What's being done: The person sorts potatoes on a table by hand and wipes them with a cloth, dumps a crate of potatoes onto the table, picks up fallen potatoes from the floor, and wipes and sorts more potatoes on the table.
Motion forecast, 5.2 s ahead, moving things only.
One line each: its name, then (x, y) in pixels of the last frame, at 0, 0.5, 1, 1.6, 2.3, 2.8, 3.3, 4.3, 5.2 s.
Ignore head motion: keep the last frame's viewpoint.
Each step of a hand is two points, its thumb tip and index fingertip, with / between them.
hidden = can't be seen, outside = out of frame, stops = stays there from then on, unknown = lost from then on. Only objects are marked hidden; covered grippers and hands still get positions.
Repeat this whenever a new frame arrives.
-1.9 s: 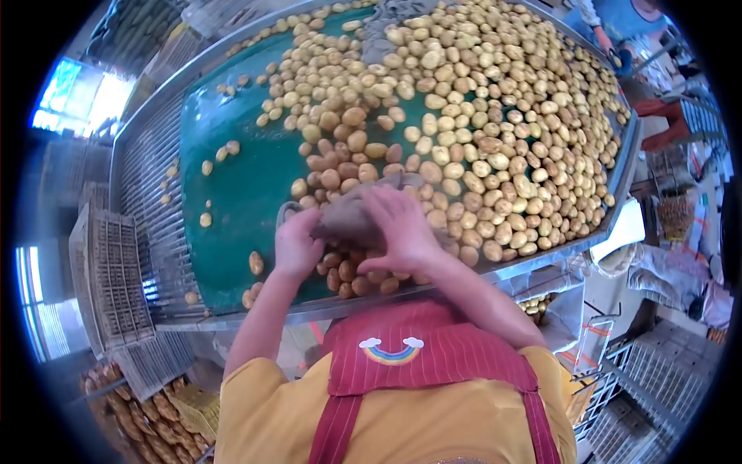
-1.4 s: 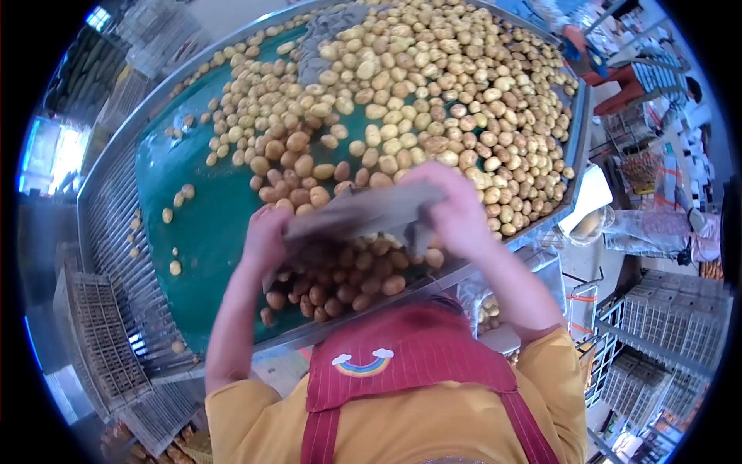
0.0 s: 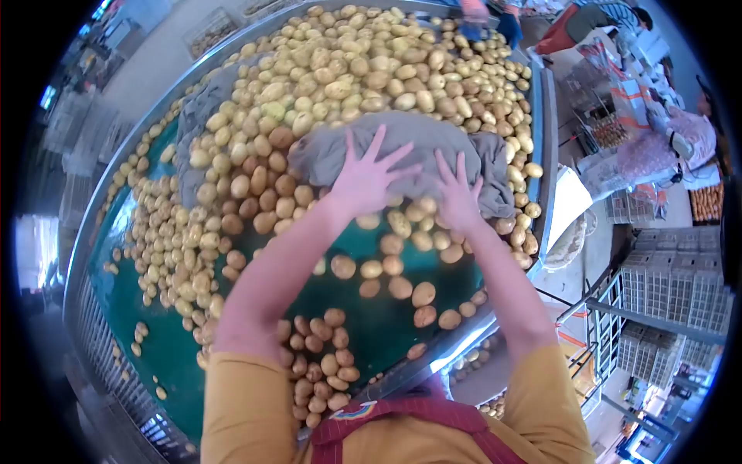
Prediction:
grey-brown wiping cloth: (400, 157) (371, 189) (303, 243) (146, 246) (263, 268) (367, 185) (350, 261) (345, 171) (311, 292)
left hand: (390, 194)/(421, 170) (364, 228)/(387, 207) (241, 243)/(246, 229) (166, 281)/(151, 265) (310, 301)/(303, 280) (329, 204)/(364, 177) (331, 319)/(361, 298) (336, 210)/(346, 180) (298, 365)/(317, 334)
right hand: (436, 206)/(419, 178) (417, 237)/(395, 207) (327, 221)/(312, 187) (166, 225)/(150, 223) (342, 234)/(313, 232) (410, 194)/(382, 165) (408, 315)/(373, 292) (380, 211)/(378, 179) (376, 356)/(345, 338)

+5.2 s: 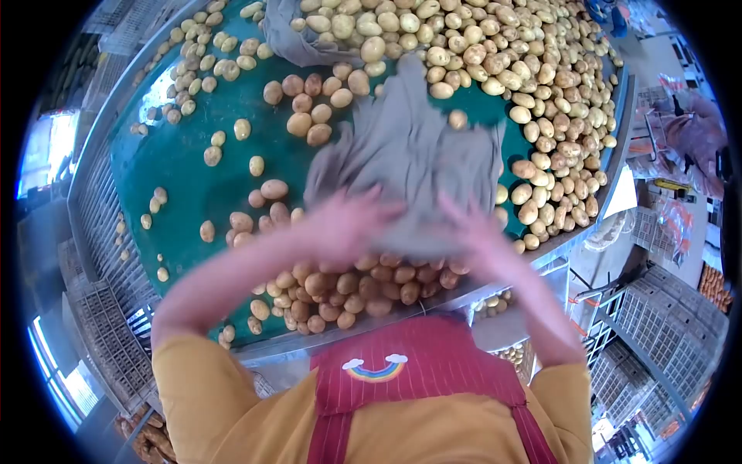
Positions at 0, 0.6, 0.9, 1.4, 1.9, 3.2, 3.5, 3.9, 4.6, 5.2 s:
grey-brown wiping cloth: (406, 168) (399, 190) (410, 171) (196, 210) (246, 252) (406, 223) (432, 98) (407, 238) (401, 215) (320, 119)
left hand: (362, 249)/(397, 217) (353, 274)/(387, 251) (384, 208)/(412, 201) (189, 261)/(186, 242) (296, 294)/(273, 272) (379, 277)/(420, 262) (417, 139)/(448, 120) (376, 299)/(398, 292) (365, 284)/(388, 270) (299, 111)/(282, 77)
right hand: (452, 257)/(428, 227) (443, 280)/(422, 255) (475, 220)/(451, 201) (229, 208)/(215, 208) (291, 220)/(289, 218) (445, 297)/(430, 272) (470, 160)/(467, 125) (455, 302)/(431, 281) (462, 291)/(437, 269) (353, 95)/(341, 60)

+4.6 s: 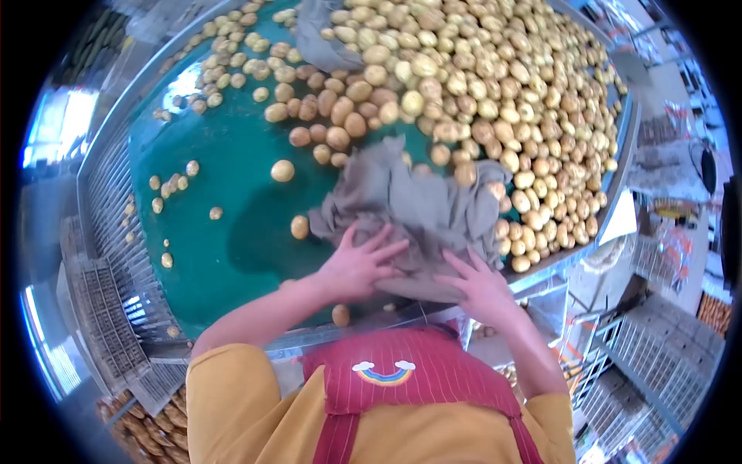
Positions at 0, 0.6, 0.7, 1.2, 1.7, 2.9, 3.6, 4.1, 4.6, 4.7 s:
grey-brown wiping cloth: (412, 220) (343, 123) (345, 123) (384, 188) (393, 175) (454, 132) (454, 138) (463, 149) (448, 147) (448, 146)
left hand: (372, 284)/(395, 272) (325, 114)/(312, 80) (336, 97)/(331, 74) (399, 209)/(407, 176) (361, 121)/(367, 103) (459, 139)/(461, 100) (456, 147)/(464, 112) (444, 165)/(448, 135) (447, 163)/(453, 133) (449, 162)/(454, 133)
right hand: (465, 298)/(443, 275) (376, 105)/(368, 71) (359, 97)/(346, 64) (420, 211)/(414, 176) (419, 164)/(414, 128) (481, 114)/(488, 105) (482, 38)/(485, 36) (251, 315)/(230, 276) (423, 28)/(410, 20) (420, 22)/(410, 14)

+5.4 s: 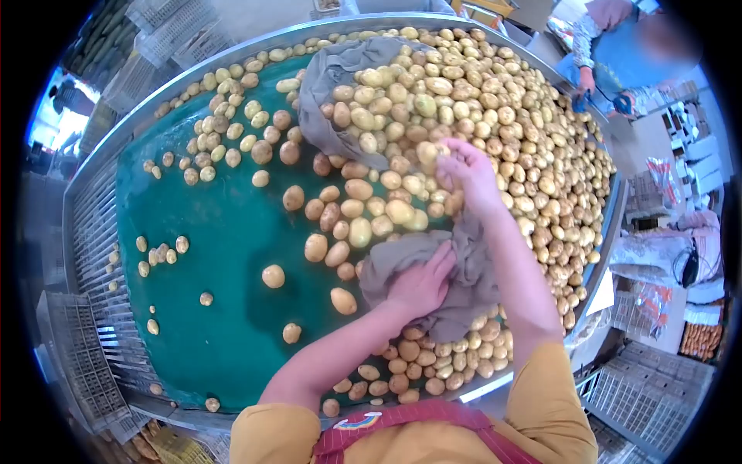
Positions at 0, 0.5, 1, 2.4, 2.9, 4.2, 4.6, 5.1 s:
grey-brown wiping cloth: (435, 276) (432, 260) (443, 253) (316, 304) (304, 292) stops
oblong yellow potato: (431, 152) (532, 304) (565, 391) hidden hidden hidden hidden hidden
small yellow potato: hidden hidden hidden hidden (499, 356) (460, 428) (496, 427) hidden
left hand: (443, 283)/(452, 255) (439, 286)/(447, 257) (429, 294)/(437, 267) (256, 339)/(237, 316) (399, 355)/(412, 339) (450, 440)/(473, 418) (319, 407)/(315, 379) (339, 386)/(337, 369)
right hand: (436, 157)/(434, 145) (523, 317)/(540, 295) (558, 398)/(570, 385) (468, 334)/(464, 325) (492, 359)/(490, 348) (471, 428)/(470, 411) (493, 430)/(501, 420) (434, 382)/(438, 377)

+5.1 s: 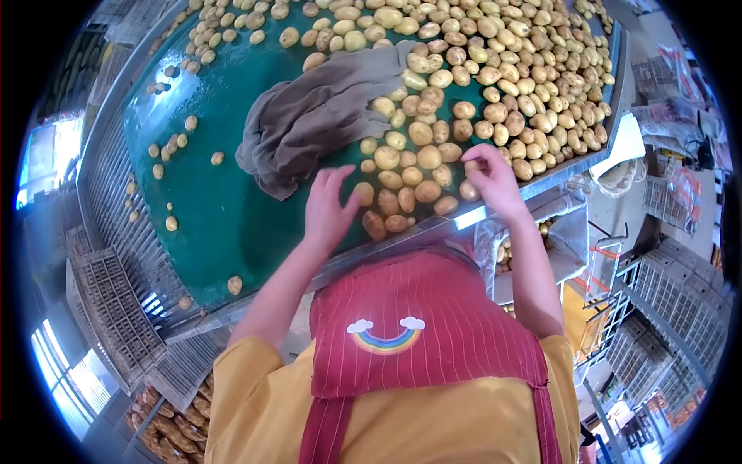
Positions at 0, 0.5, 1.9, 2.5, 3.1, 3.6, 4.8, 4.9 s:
handful of small potatoes: (473, 169) hidden (528, 188) (501, 218) (471, 186) (527, 189) (562, 171) (567, 179)
left hand: (358, 196)/(351, 169) (364, 158)/(381, 134) (409, 230)/(411, 224) (411, 216)/(416, 209) (471, 180)/(474, 138) (483, 145)/(501, 117) (585, 123)/(592, 110) (580, 129)/(593, 119)
right hand: (466, 173)/(468, 166) (405, 161)/(408, 152) (533, 164)/(530, 162) (513, 202)/(485, 181) (496, 175)/(471, 148) (550, 185)/(537, 166) (582, 176)/(575, 153) (587, 183)/(580, 161)

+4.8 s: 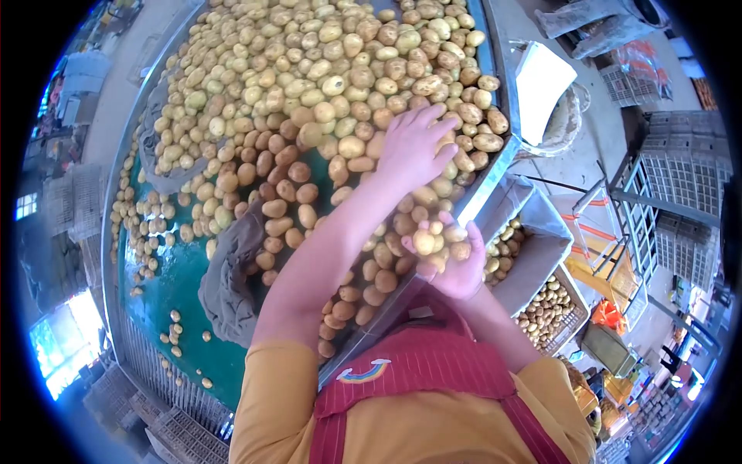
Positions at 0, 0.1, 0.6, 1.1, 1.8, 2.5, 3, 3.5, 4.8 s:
grey-brown wiping cloth: (232, 276) (232, 276) (232, 276) (232, 276) (232, 276) (232, 273) (243, 267) (282, 252) (337, 177)
handful of small potatoes: (439, 242) (451, 247) (483, 254) (500, 258) (475, 280) hidden hidden hidden hidden
left hand: (453, 147)/(455, 122) (459, 147)/(469, 121) (386, 227)/(395, 202) (427, 147)/(427, 146) (455, 289)/(455, 265) (241, 316)/(209, 297) (252, 321)/(235, 307) (214, 283)/(237, 234) (313, 250)/(305, 223)
right hand: (473, 223)/(445, 212) (485, 225)/(457, 215) (510, 240)/(492, 223) (523, 247)/(512, 229) (502, 270)/(485, 253) (556, 216)/(555, 209) (362, 202)/(361, 164) (307, 234)/(263, 201) (433, 118)/(431, 106)

